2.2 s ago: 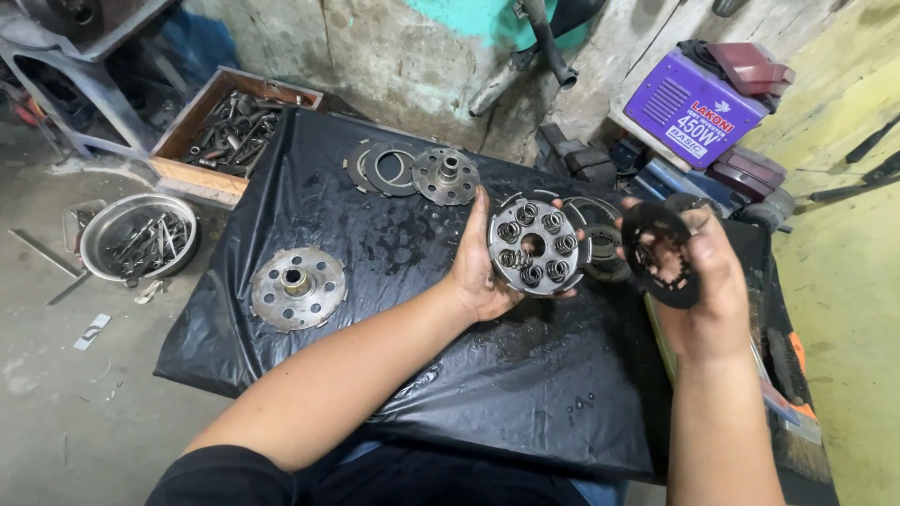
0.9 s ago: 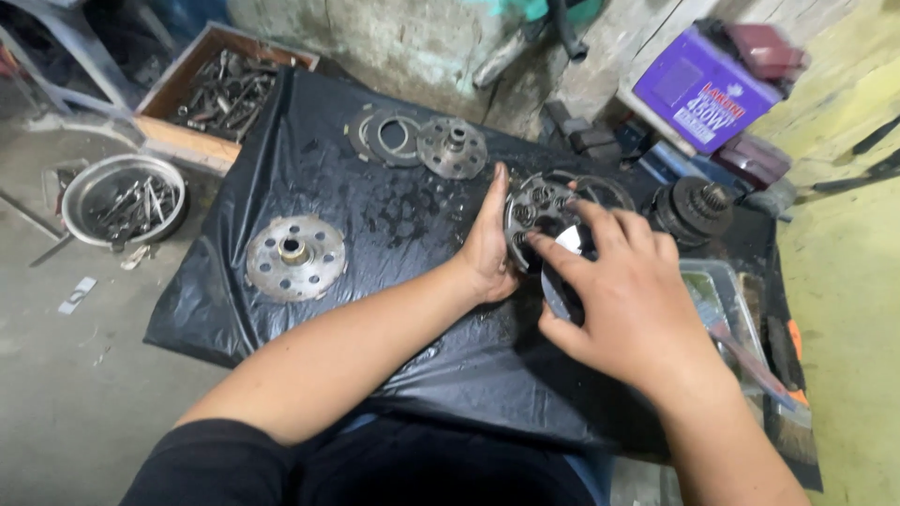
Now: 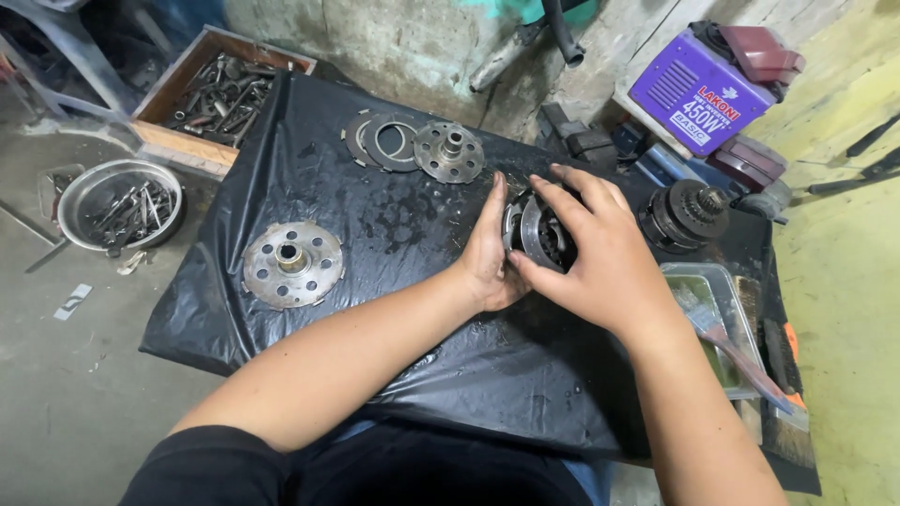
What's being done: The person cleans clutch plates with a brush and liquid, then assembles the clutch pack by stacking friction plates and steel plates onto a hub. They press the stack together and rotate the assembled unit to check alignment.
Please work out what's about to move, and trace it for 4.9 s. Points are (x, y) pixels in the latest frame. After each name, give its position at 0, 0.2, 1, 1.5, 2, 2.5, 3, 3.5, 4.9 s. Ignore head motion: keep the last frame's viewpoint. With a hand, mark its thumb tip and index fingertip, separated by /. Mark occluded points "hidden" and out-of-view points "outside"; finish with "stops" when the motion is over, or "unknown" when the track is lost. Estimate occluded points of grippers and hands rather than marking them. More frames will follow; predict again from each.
round metal clutch housing with springs: (534, 232) (538, 232) (550, 241) (545, 240) (546, 241) (538, 237) (540, 235) (536, 233) (573, 279)
dark stack of ring-shaped clutch plates: (551, 233) (549, 232) (553, 233) (548, 233) (549, 234) (542, 229) (545, 226) (541, 225) (574, 278)
left hand: (500, 173)/(572, 195) (502, 177)/(574, 202) (495, 171)/(571, 200) (487, 175)/(569, 199) (490, 173)/(571, 197) (488, 169)/(571, 196) (490, 157)/(577, 188) (488, 163)/(570, 192) (591, 183)/(595, 153)
right hand: (518, 259)/(533, 179) (514, 258)/(530, 180) (589, 269)/(624, 181) (521, 301)/(534, 206) (520, 299)/(541, 201) (504, 312)/(519, 216) (506, 305)/(522, 209) (508, 299)/(519, 204) (548, 330)/(599, 206)

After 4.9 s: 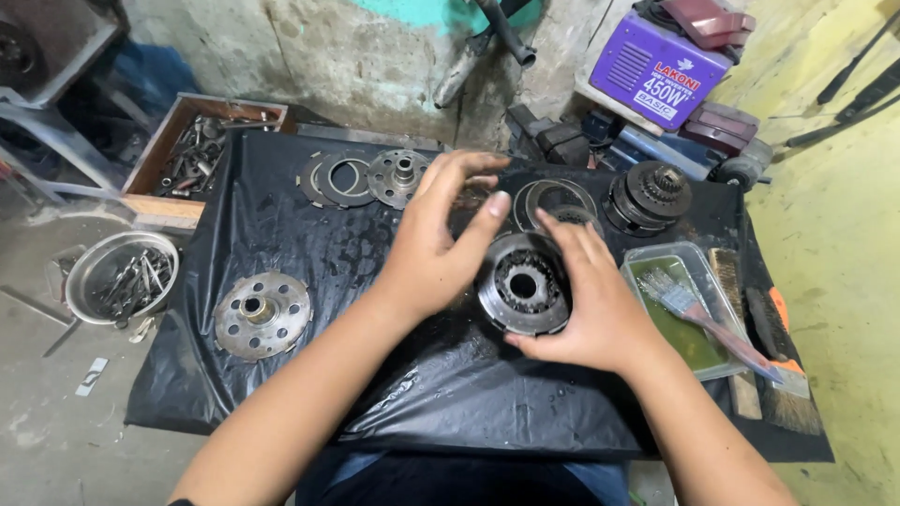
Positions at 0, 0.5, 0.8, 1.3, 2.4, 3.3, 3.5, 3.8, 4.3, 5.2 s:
round metal clutch housing with springs: (523, 287) (527, 322) (534, 324) (515, 335) (521, 356) (490, 371) stops
dark stack of ring-shaped clutch plates: (525, 285) (527, 321) (532, 324) (505, 337) (522, 359) hidden hidden hidden hidden hidden
perforated steel plate with brass-tipped hub: (263, 315) (263, 315) (263, 315) (265, 309) (388, 304) (473, 353) (480, 354) (494, 357) (498, 362) (491, 365)
left hand: (501, 198)/(505, 167) (326, 262)/(304, 222) (253, 312)/(244, 277) (269, 320)/(254, 304) (387, 290)/(400, 275) (481, 364)/(463, 322) (494, 368)/(471, 331) (506, 371)/(492, 335) (507, 376)/(504, 340) (446, 396)/(450, 373)
right hand: (509, 340)/(537, 212) (516, 378)/(537, 257) (521, 379)/(549, 258) (499, 393)/(518, 269) (508, 416)/(540, 292) (473, 427)/(528, 293) (482, 448)/(536, 291) (518, 408)/(539, 306) (545, 374)/(533, 329) (522, 395)/(520, 345)

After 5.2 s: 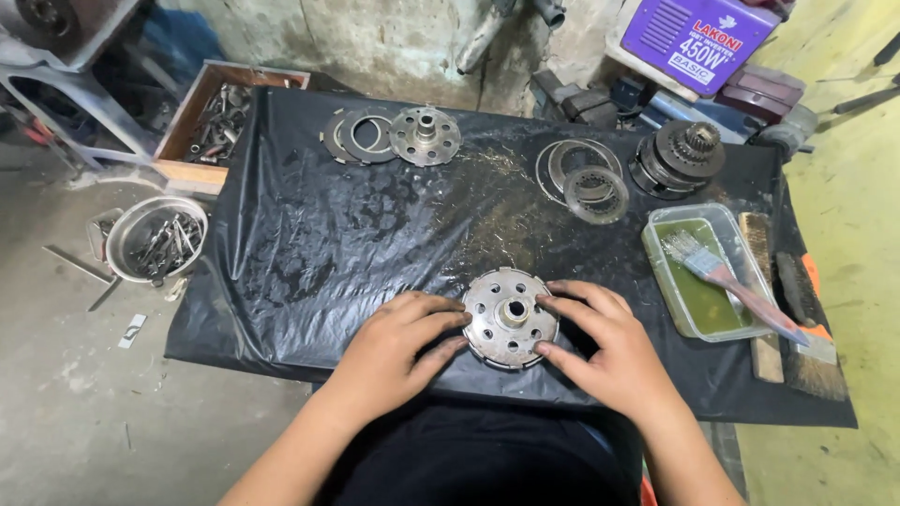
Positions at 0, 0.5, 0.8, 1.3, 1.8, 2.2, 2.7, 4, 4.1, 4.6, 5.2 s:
left hand: (464, 343)/(468, 322) (474, 336)/(478, 323) (474, 343)/(473, 335) (474, 348)/(475, 339) (483, 345)/(479, 333) (483, 340)/(492, 309) (463, 322)/(478, 319) (471, 336)/(477, 318) (471, 331)/(477, 313) (463, 323)/(470, 304) (468, 340)/(455, 297)
right hand: (539, 348)/(539, 300) (530, 363)/(530, 324) (532, 358)/(531, 326) (535, 341)/(532, 327) (535, 356)/(530, 320) (544, 351)/(530, 317) (548, 343)/(532, 317) (602, 311)/(563, 287) (614, 303)/(576, 283) (574, 312)/(564, 295) (565, 321)/(568, 291)

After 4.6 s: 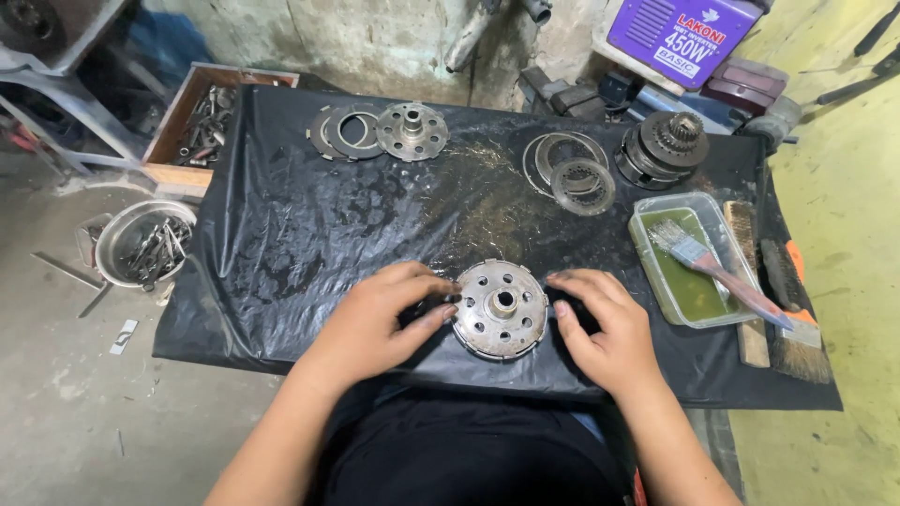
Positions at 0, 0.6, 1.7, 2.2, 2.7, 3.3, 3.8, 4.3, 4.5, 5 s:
round metal clutch housing with springs: (501, 312) (501, 312) (499, 309) (504, 313) (515, 327) (517, 335) (501, 334) (505, 342) (504, 346) (506, 354)
perforated steel plate with brass-tipped hub: (501, 308) (501, 308) (500, 306) (504, 310) (516, 324) (519, 333) (504, 332) (507, 340) (507, 343) (514, 351)
left hand: (450, 314)/(457, 295) (456, 331)/(443, 289) (493, 367)/(484, 242) (499, 376)/(483, 243) (503, 403)/(475, 254) (502, 421)/(494, 262) (495, 407)/(474, 265) (493, 430)/(473, 271) (495, 435)/(471, 274) (505, 440)/(479, 280)
right hand: (561, 301)/(551, 284) (553, 311)/(555, 281) (511, 362)/(530, 251) (521, 374)/(548, 255) (539, 398)/(575, 265) (550, 408)/(574, 270) (535, 417)/(544, 270) (528, 424)/(521, 297) (530, 430)/(523, 308) (523, 367)/(520, 327)

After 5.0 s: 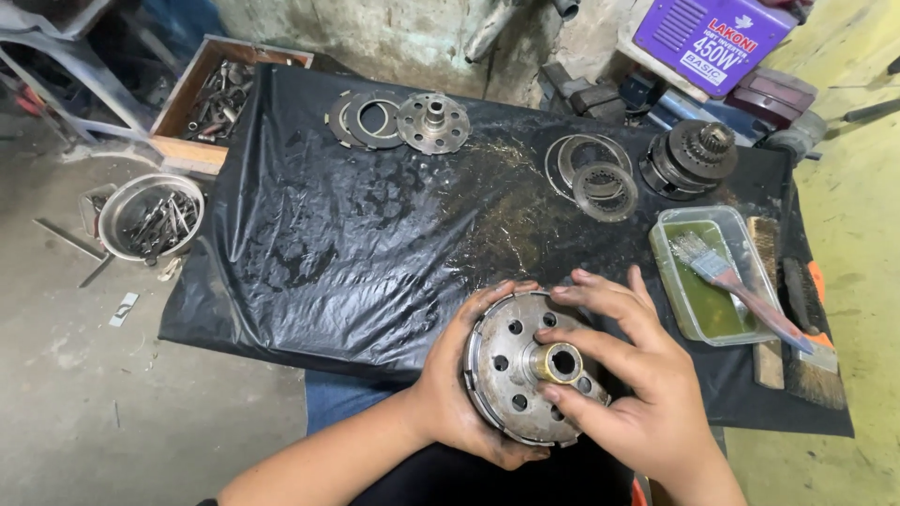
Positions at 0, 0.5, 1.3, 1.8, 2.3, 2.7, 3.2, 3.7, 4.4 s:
round metal clutch housing with springs: (529, 368) (527, 361) (527, 340) (537, 316) (527, 317) (523, 316) stops
perforated steel plate with brass-tipped hub: (540, 367) (536, 358) (531, 339) (538, 313) (527, 314) (523, 314) stops
left hand: (525, 458)/(504, 288) (521, 444)/(503, 280) (528, 419)/(501, 261) (493, 334)/(496, 242) (502, 304)/(497, 267) (495, 303)/(491, 273) (490, 301)/(486, 269) (508, 331)/(498, 256) (507, 333)/(498, 257)
right hand: (545, 382)/(543, 340) (535, 372)/(531, 328) (569, 311)/(529, 313) (580, 289)/(551, 310) (569, 291)/(541, 289) (575, 300)/(537, 294) (561, 322)/(532, 297) (554, 321)/(528, 290) (555, 326)/(534, 290)

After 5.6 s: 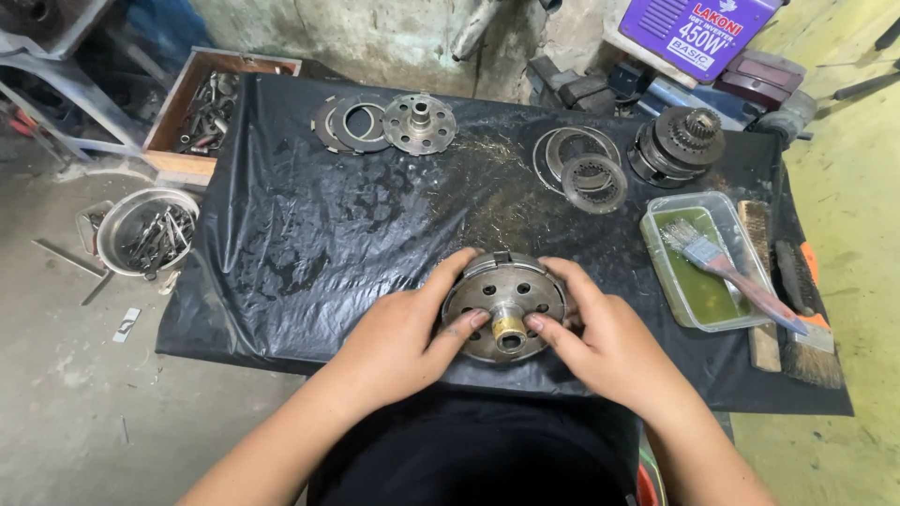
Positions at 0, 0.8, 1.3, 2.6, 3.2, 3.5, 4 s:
round metal clutch housing with springs: (503, 297) (509, 281) (515, 285) (523, 335) (561, 316) (560, 224) (530, 222)
left hand: (477, 320)/(475, 252) (510, 346)/(481, 243) (508, 353)/(485, 245) (496, 352)/(476, 290) (523, 375)/(499, 244) (527, 260)/(494, 153) (505, 248)/(509, 267)
right hand: (536, 327)/(540, 271) (538, 320)/(538, 263) (518, 356)/(539, 252) (582, 352)/(572, 313) (635, 366)/(642, 287) (625, 264)/(637, 186) (563, 259)/(568, 257)

